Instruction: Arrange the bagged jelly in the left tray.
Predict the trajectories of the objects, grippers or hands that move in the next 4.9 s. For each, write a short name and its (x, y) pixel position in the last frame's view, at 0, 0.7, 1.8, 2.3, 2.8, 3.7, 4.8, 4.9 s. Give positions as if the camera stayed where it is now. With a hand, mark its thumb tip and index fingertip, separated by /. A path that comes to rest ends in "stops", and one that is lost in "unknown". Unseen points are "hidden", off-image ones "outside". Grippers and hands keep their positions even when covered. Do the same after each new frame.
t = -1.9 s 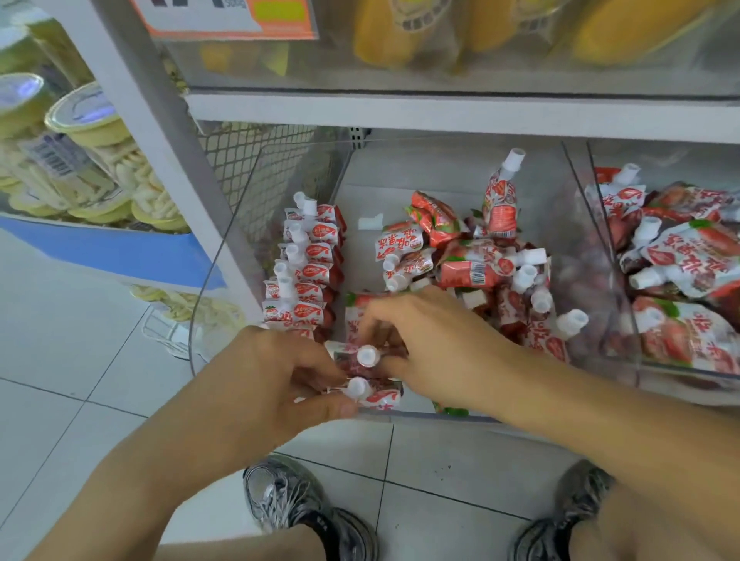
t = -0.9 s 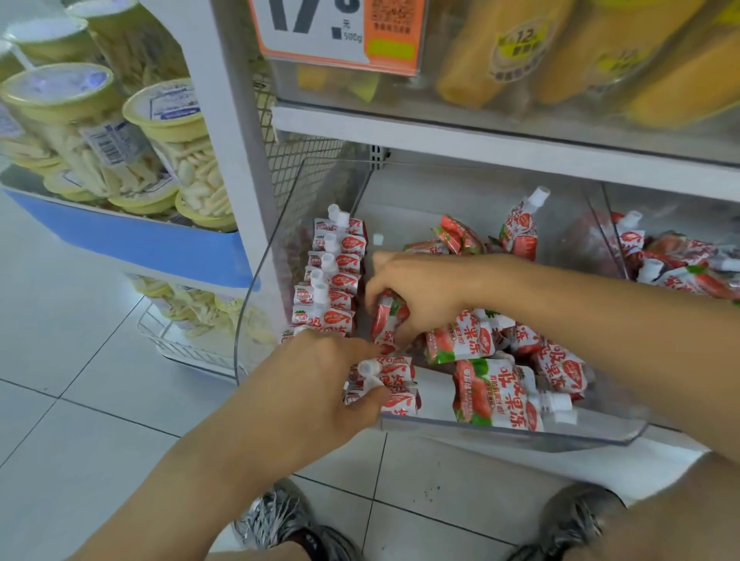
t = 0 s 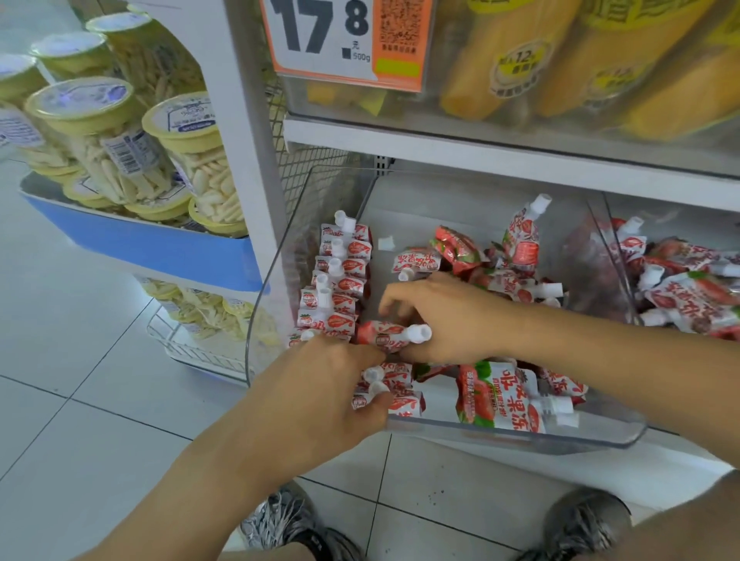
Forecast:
red and white jelly pouch: (386, 335) (401, 349) (401, 350) (407, 353) (391, 350) stops
red and white jelly pouch: hidden (441, 336) (387, 295) (382, 307) (385, 316) (394, 319) (381, 323) (378, 323)
left hand: (397, 390)/(402, 357) (422, 348)/(404, 345) (434, 401)/(406, 342) (409, 382)/(407, 363) (396, 403)/(403, 397) (385, 428)/(374, 357) (326, 369)/(275, 256) (341, 343)/(298, 242)
right hand: (393, 356)/(384, 323) (446, 366)/(420, 305) (393, 325)/(362, 279) (380, 325)/(382, 301) (386, 319)/(400, 316) (423, 308)/(413, 275) (388, 336)/(394, 312) (383, 340)/(382, 319)

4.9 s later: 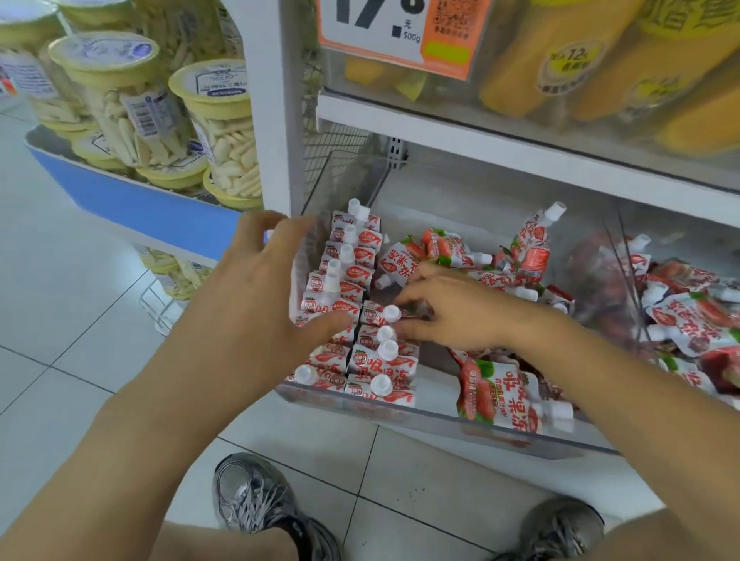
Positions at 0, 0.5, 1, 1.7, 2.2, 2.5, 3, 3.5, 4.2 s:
red and white jelly pouch: (384, 315) (406, 322) (411, 319) stops
red and white jelly pouch: hidden (439, 299) (451, 293) (411, 295) (419, 292) stops
red and white jelly pouch: (400, 261) (400, 261) (400, 261) (403, 261) (405, 260) (407, 260) (401, 266) (414, 236) (397, 266)
left hand: (353, 328)/(317, 223) (430, 362)/(421, 308) (428, 344)/(410, 315) (423, 359)/(414, 289) (439, 349)/(425, 237) (434, 359)/(436, 262) (435, 362)/(435, 259) (433, 359)/(436, 263) (434, 359)/(440, 263)
right hand: (389, 332)/(387, 311) (437, 318)/(417, 268) (444, 300)/(480, 293) (401, 300)/(382, 286) (426, 285)/(403, 257) (415, 284)/(402, 235) (412, 284)/(382, 241) (405, 259)/(414, 229) (397, 266)/(399, 258)

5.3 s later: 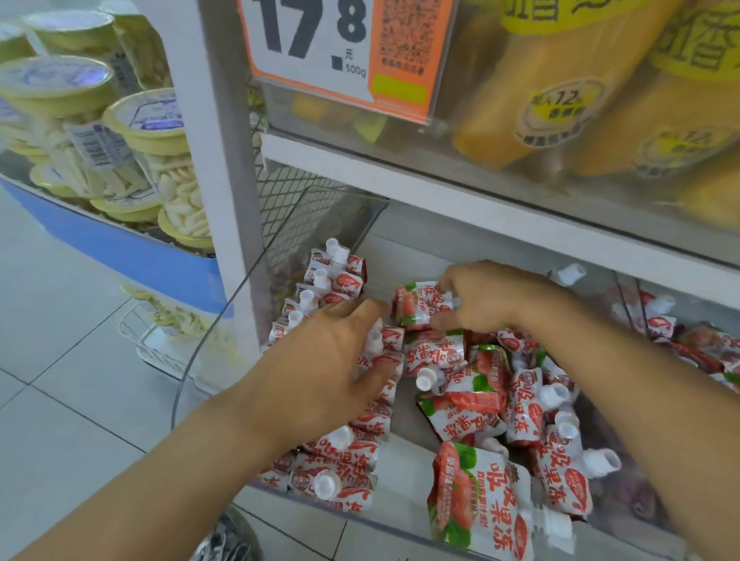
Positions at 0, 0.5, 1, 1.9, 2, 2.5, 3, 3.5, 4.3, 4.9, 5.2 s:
red and white jelly pouch: (423, 304) (394, 291) (392, 314) (393, 313) (393, 313) (393, 313) (393, 313) hidden hidden hidden hidden
red and white jelly pouch: hidden hidden hidden (472, 305) (472, 295) (393, 289) (393, 295) (396, 303) (396, 306) (392, 297) (392, 297)
red and white jelly pouch: hidden hidden hidden (471, 372) (471, 372) (471, 372) (471, 372) (471, 378) (468, 331) (399, 276) (402, 277)
left hand: (402, 360)/(396, 315) (402, 356)/(409, 303) (405, 342)/(394, 283) (398, 332)/(393, 266) (396, 330)/(391, 266) (398, 334)/(388, 265) (406, 315)/(392, 241) (400, 301)/(401, 265) (403, 301)/(402, 259) (406, 302)/(405, 248) (397, 305)/(402, 253)
right hand: (428, 325)/(449, 300) (401, 288)/(398, 277) (415, 320)/(382, 311) (499, 305)/(477, 289) (494, 295)/(473, 277) (398, 303)/(389, 286) (409, 313)/(382, 272) (476, 373)/(457, 304) (447, 344)/(467, 296) (418, 295)/(419, 265) (428, 301)/(415, 295)

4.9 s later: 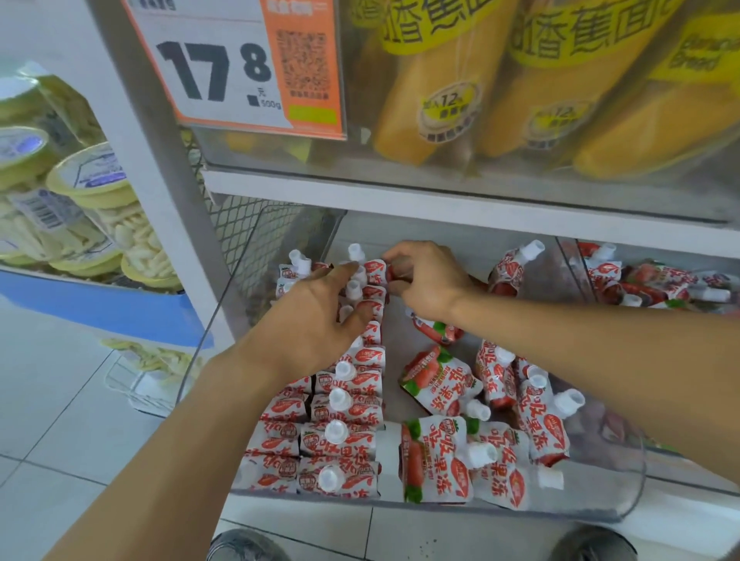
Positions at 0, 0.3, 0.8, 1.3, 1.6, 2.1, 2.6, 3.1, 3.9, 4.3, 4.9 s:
red and white jelly pouch: (437, 459) (437, 459) (437, 459) (475, 486) (443, 467) (409, 476) (428, 453) (462, 490) (419, 482) stops
red and white jelly pouch: (503, 466) (503, 466) (503, 466) (503, 466) (491, 466) (464, 461) (491, 437) (480, 453) (428, 461) (434, 471) (434, 471)
red and white jelly pouch: (496, 374) (496, 374) (496, 374) (496, 374) (496, 374) (496, 374) (496, 374) (488, 376) (475, 381) (476, 389) (440, 370)
red and white jelly pouch: (441, 381) (441, 381) (441, 381) (441, 381) (441, 381) (441, 381) (441, 381) (441, 381) (441, 381) (428, 385) (342, 344)
left hand: (375, 296)/(365, 246) (367, 300)/(362, 251) (369, 305)/(363, 263) (503, 487)/(503, 431) (451, 459)/(454, 439) (437, 460)/(428, 429) (458, 424)/(429, 400) (471, 502)/(445, 474) (445, 536)/(425, 444) (453, 471)/(426, 384) (373, 363)/(343, 347)
right hand: (390, 287)/(385, 259) (400, 291)/(387, 288) (404, 307)/(379, 304) (513, 468)/(487, 426) (541, 484)/(490, 427) (514, 467)/(486, 453) (475, 392)/(489, 380) (452, 428)/(462, 408) (477, 375)/(429, 338) (466, 415)/(479, 369) (463, 401)/(413, 347)

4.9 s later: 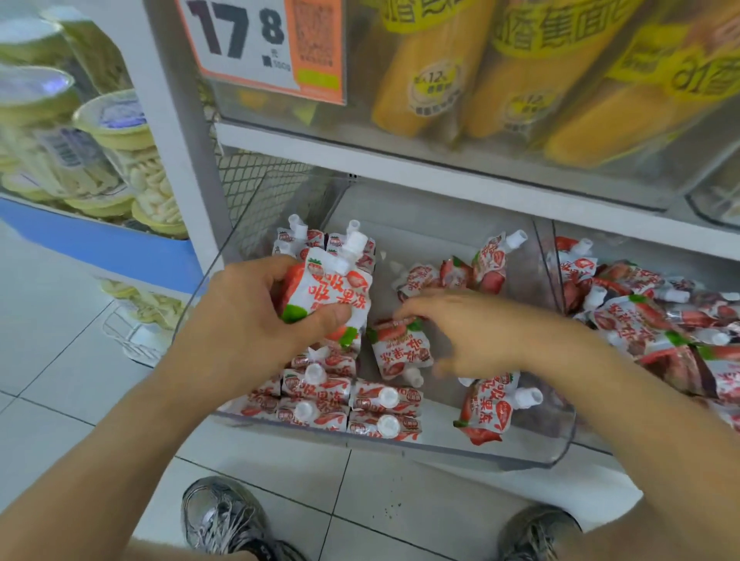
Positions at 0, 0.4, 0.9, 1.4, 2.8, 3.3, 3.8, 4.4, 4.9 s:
red and white jelly pouch: (387, 399) (387, 399) (387, 399) (407, 397) (382, 384) (385, 398) stops
red and white jelly pouch: (416, 332) (399, 321) (399, 347) (390, 346) (390, 346) (390, 346) (387, 336) (383, 366) (394, 372)
red and white jelly pouch: (327, 296) (322, 313) (327, 309) (333, 313) (328, 321) (332, 312) (318, 301) (332, 305) (389, 304)
left hand: (352, 312)/(327, 296) (353, 329)/(325, 309) (357, 324)/(334, 298) (358, 330)/(335, 307) (353, 335)/(326, 315) (358, 329)/(337, 303) (347, 319)/(322, 299) (356, 324)/(334, 302) (400, 323)/(395, 289)
right hand: (433, 364)/(394, 314) (406, 333)/(405, 323) (414, 365)/(381, 333) (447, 443)/(390, 360) (383, 391)/(406, 384) (412, 332)/(401, 316) (384, 333)/(399, 333) (372, 371)/(386, 369) (384, 353)/(373, 291)

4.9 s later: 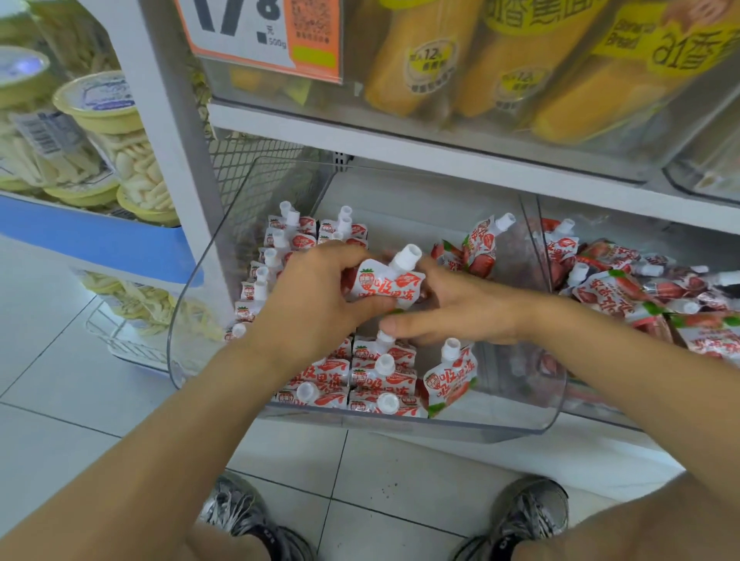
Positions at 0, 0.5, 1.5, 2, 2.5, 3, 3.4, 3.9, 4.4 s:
red and white jelly pouch: (386, 283) (400, 292) (389, 327) (396, 326) (391, 322) (391, 324) (389, 324) (396, 325) (396, 325)
red and white jelly pouch: (450, 378) (450, 378) (460, 367) (396, 306) stops
red and white jelly pouch: (408, 269) (408, 269) (408, 269) (408, 269) (408, 269) (406, 281) (395, 271) (389, 285) (397, 283)
left hand: (397, 301)/(391, 269) (390, 344)/(386, 309) (402, 335)/(398, 307) (399, 339)/(402, 304) (401, 339)/(401, 273) (397, 340)/(397, 282) (397, 340)/(399, 282) (401, 345)/(403, 254) (412, 347)/(414, 250)
right hand: (383, 331)/(369, 273) (392, 300)/(400, 294) (464, 382)/(477, 357) (395, 311)/(387, 303) (441, 263)/(405, 255) (406, 309)/(420, 277) (388, 292)/(401, 273) (406, 293)/(389, 292) (444, 313)/(412, 260)

